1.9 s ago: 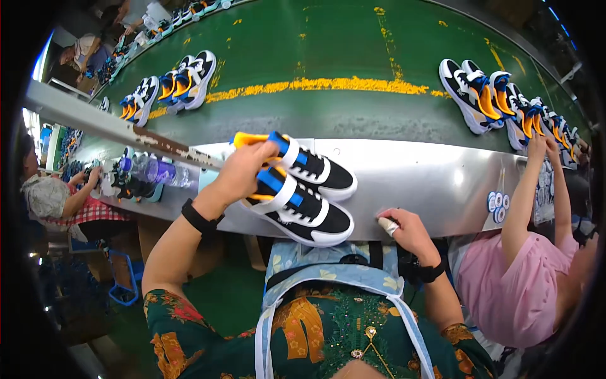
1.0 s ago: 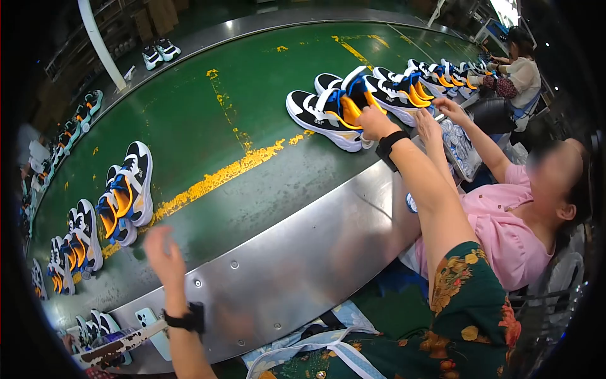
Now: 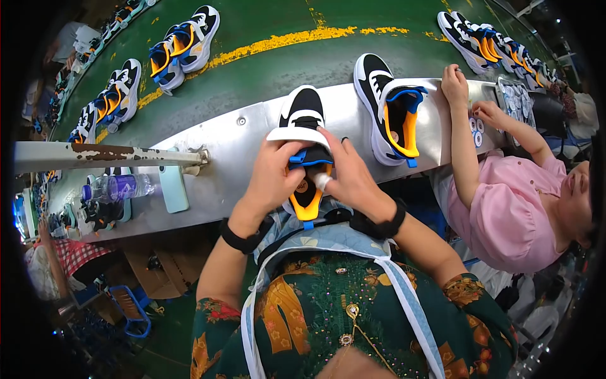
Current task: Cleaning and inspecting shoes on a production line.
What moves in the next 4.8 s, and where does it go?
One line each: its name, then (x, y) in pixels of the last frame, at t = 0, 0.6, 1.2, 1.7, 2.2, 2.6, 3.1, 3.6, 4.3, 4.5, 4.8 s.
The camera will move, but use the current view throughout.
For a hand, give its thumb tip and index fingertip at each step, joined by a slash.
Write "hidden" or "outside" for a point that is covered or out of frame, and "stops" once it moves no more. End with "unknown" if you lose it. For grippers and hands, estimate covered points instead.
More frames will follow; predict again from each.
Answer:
black and white sneaker with orange lining: (304, 152) (294, 158) (295, 178) (276, 160) (269, 152) (267, 165) (269, 176) (265, 174) (237, 131) stops
black and white sneaker with orange lining: (387, 108) (387, 108) (387, 108) (387, 108) (387, 108) (387, 108) (387, 108) (387, 108) (370, 117) (334, 154) (334, 152)
left hand: (297, 166)/(301, 138) (316, 221)/(329, 202) (286, 209)/(282, 202) (229, 162)/(240, 151) (233, 157)/(247, 152) (255, 174)/(254, 168) (251, 175)/(253, 167) (252, 179)/(249, 165) (207, 152)/(207, 142) (309, 179)/(316, 160) (326, 161)/(335, 143)
right hand: (316, 178)/(320, 132) (337, 135)/(327, 117) (291, 124)/(281, 112) (305, 182)/(285, 143) (291, 173)/(273, 141) (277, 204)/(265, 171) (264, 155)/(260, 146) (262, 155)/(248, 131) (378, 171)/(374, 155) (334, 237)/(333, 217) (368, 98)/(352, 83)

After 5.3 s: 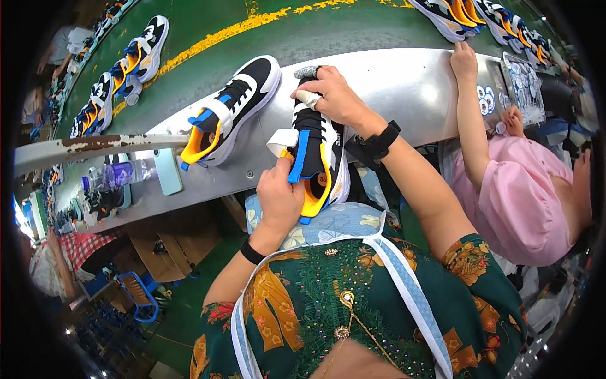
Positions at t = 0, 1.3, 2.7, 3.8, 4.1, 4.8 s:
black and white sneaker with orange lining: (230, 110) (230, 110) (230, 110) (192, 10) (181, 23) (174, 42)
black and white sneaker with orange lining: (317, 147) (328, 135) (309, 142) (230, 28) (214, 24) (204, 34)
black and white sneaker with orange lining: (440, 19) (440, 19) (440, 19) (440, 19) (406, 7) (307, 89)
black and white sneaker with orange lining: (462, 12) (462, 12) (462, 12) (462, 12) outside (385, 77)
left hand: (296, 172)/(294, 163) (335, 139)/(341, 123) (282, 155)/(280, 117) (195, 46)/(193, 28) (194, 30)/(184, 22) (296, 115)/(285, 89)
right hand: (302, 97)/(295, 93) (361, 140)/(351, 155) (361, 128)/(354, 125) (448, 29)/(446, 14) (442, 36)/(431, 22) (384, 146)/(355, 115)

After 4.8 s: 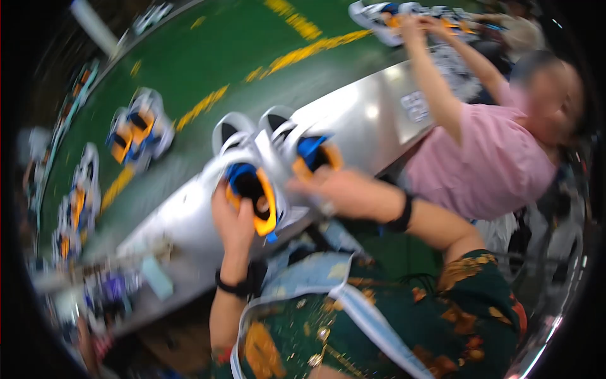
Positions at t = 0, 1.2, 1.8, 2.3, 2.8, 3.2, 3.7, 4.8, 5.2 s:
black and white sneaker with orange lining: (243, 172) (231, 232) (241, 232) (237, 234) (242, 226) (229, 237) (217, 237) (229, 248) (232, 243)
black and white sneaker with orange lining: (298, 144) (286, 174) stops
left hand: (242, 199)/(226, 178) (254, 245)/(240, 226) (254, 253)/(252, 236) (243, 276)/(225, 252) (236, 253)/(232, 237) (216, 279)/(221, 269) (198, 247)/(205, 235) (220, 234)/(224, 226) (219, 235)/(222, 227)
right hand: (326, 198)/(289, 184) (274, 242)/(249, 204) (272, 234)/(244, 202) (236, 186)/(227, 172) (234, 170)/(229, 163) (273, 210)/(239, 191) (253, 230)/(216, 209) (225, 229)/(207, 211) (217, 219)/(204, 203)

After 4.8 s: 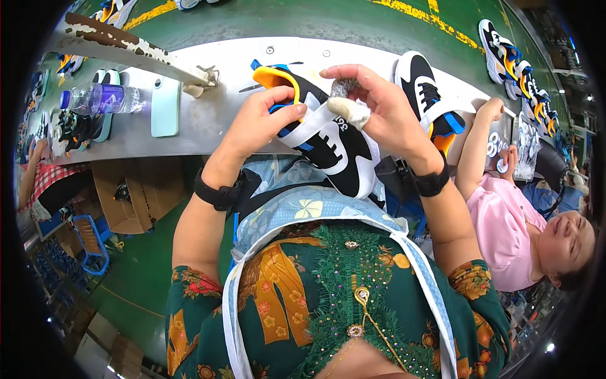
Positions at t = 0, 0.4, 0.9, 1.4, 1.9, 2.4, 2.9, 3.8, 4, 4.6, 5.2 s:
black and white sneaker with orange lining: (319, 131) (321, 129) (319, 128) (303, 141) (312, 152) (308, 149) (310, 148) (317, 150) (300, 147) stops
left hand: (303, 109)/(307, 104) (303, 109)/(305, 104) (310, 117)/(306, 107) (288, 106)/(287, 99) (314, 104)/(313, 106) (303, 111)/(304, 112) (304, 104)/(306, 106) (312, 109)/(312, 108) (299, 106)/(300, 109) (298, 117)/(302, 111) (297, 125)/(298, 112)
right hand: (332, 108)/(327, 76) (321, 93)/(317, 67) (318, 90)/(313, 66) (381, 120)/(375, 90) (330, 119)/(322, 95) (317, 117)/(313, 92) (321, 106)/(315, 86) (324, 110)/(316, 90) (316, 168)/(304, 133) (329, 115)/(327, 84) (311, 111)/(307, 80)

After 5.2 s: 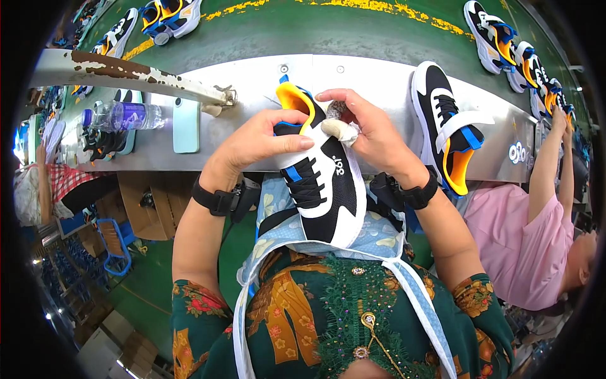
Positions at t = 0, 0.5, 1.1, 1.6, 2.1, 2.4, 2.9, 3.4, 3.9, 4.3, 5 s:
black and white sneaker with orange lining: (318, 169) (295, 86) (285, 88) stops
black and white sneaker with orange lining: (445, 125) (447, 131) (395, 143) (384, 138) (381, 132) (382, 139) (398, 145) (410, 141) (402, 139) (396, 139) (366, 144)
left hand: (310, 145)/(313, 131) (241, 88)/(257, 87) (384, 156)/(397, 133) (374, 171)/(379, 166) (375, 203)/(376, 199) (360, 177)/(376, 149) (372, 174)/(390, 157) (386, 143)/(403, 128) (390, 153)/(403, 141) (390, 152)/(403, 138) (318, 155)/(333, 132)
right hand: (325, 131)/(320, 99) (444, 208)/(451, 174) (392, 205)/(395, 183) (391, 172)/(397, 140) (409, 175)/(398, 148) (408, 85)/(407, 66) (393, 80)/(394, 65) (422, 154)/(411, 163) (400, 171)/(390, 182) (390, 177)/(379, 186) (370, 180)/(367, 173)

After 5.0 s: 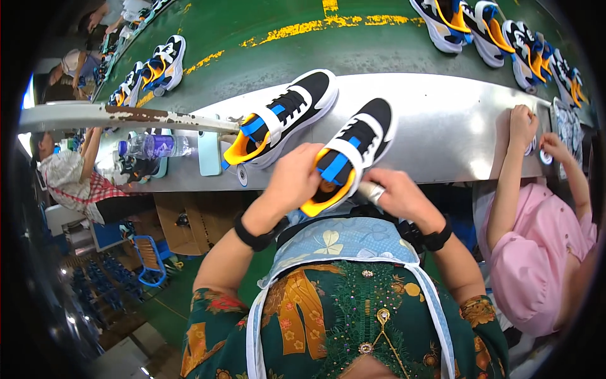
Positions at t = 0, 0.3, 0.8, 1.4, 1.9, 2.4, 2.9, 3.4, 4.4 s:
black and white sneaker with orange lining: (282, 117) (290, 108) outside (249, 0) stops
black and white sneaker with orange lining: (352, 154) (321, 145) (285, 2) stops
black and white sneaker with orange lining: (441, 23) (441, 23) (441, 23) (435, 14) (349, 124) (338, 159) (330, 170) (335, 159) (312, 165)
black and white sneaker with orange lining: (488, 34) (488, 34) (482, 26) (478, 72) (477, 125) (461, 131) stops
left hand: (315, 169)/(325, 147) (273, 159)/(279, 143) (264, 14)/(257, 14) (431, 53)/(439, 37) (331, 189)/(344, 181) (335, 168)/(345, 160) (322, 195)/(316, 184) (313, 179)/(314, 158) (280, 158)/(295, 143)
right hand: (365, 188)/(364, 182) (380, 180)/(372, 174) (496, 61)/(491, 41) (478, 102)/(481, 88) (469, 170)/(472, 143) (324, 109)/(324, 107) (330, 123)/(328, 120) (351, 111)/(344, 103) (341, 181)/(324, 153)

